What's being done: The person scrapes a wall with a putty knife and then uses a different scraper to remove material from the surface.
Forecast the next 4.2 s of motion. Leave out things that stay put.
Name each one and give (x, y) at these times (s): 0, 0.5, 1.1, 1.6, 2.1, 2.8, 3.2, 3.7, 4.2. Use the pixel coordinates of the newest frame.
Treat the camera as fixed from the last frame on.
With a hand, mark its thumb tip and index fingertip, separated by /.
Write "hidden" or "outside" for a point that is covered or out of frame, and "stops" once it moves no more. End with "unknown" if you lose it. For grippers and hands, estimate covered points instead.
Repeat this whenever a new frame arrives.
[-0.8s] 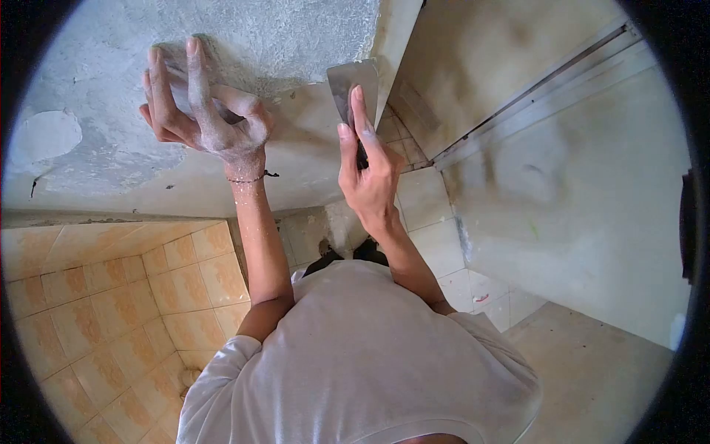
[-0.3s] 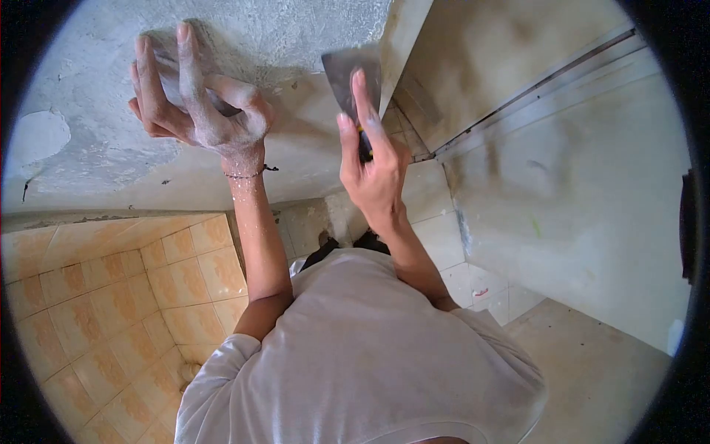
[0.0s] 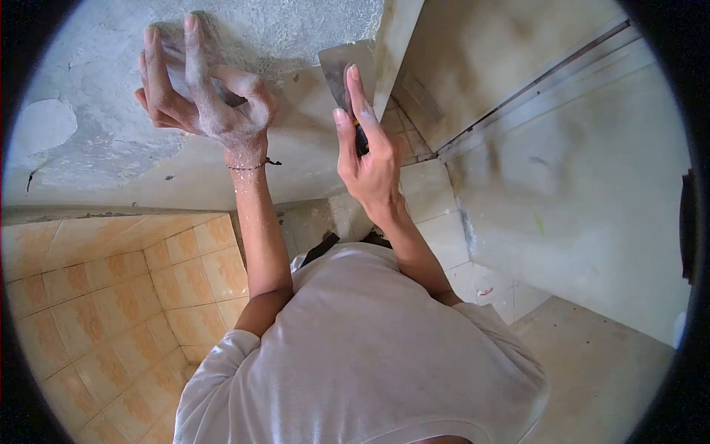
putty knife with gray and yellow handle: (354, 98) (380, 105) (366, 127) (366, 111) (357, 107) (360, 116) (359, 114) (354, 104) (357, 98)
left hand: (244, 67)/(200, 17) (248, 67)/(212, 11) (266, 64)/(207, 7) (275, 62)/(201, 7) (277, 62)/(199, 7) (264, 62)/(204, 10) (260, 64)/(205, 7) (267, 62)/(199, 9) (269, 54)/(198, 9)
right hand: (342, 114)/(349, 74) (390, 112)/(406, 80) (363, 113)/(361, 142) (367, 100)/(362, 129) (359, 97)/(348, 133) (360, 92)/(355, 128) (358, 91)/(356, 127) (359, 76)/(346, 115) (359, 77)/(352, 115)

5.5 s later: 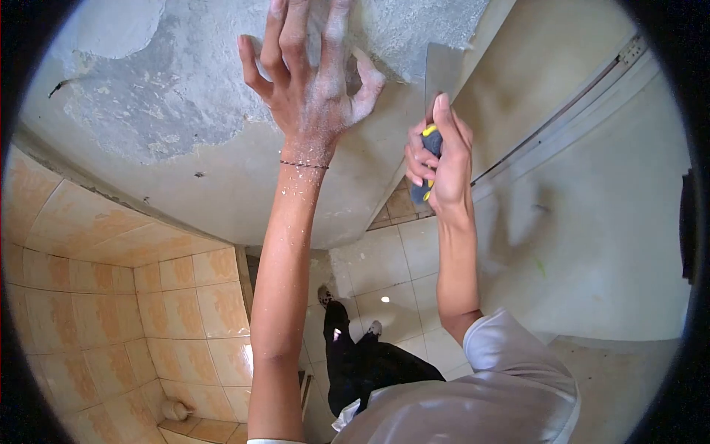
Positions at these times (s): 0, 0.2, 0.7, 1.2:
putty knife with gray and yellow handle: (435, 122) (434, 119) (427, 138) (459, 112)
left hand: (377, 51)/outside (380, 50)/outside (371, 58)/outside (360, 63)/outside
right hand: (449, 93)/(424, 133) (440, 95)/(421, 132) (437, 111)/(419, 148) (478, 88)/(451, 123)

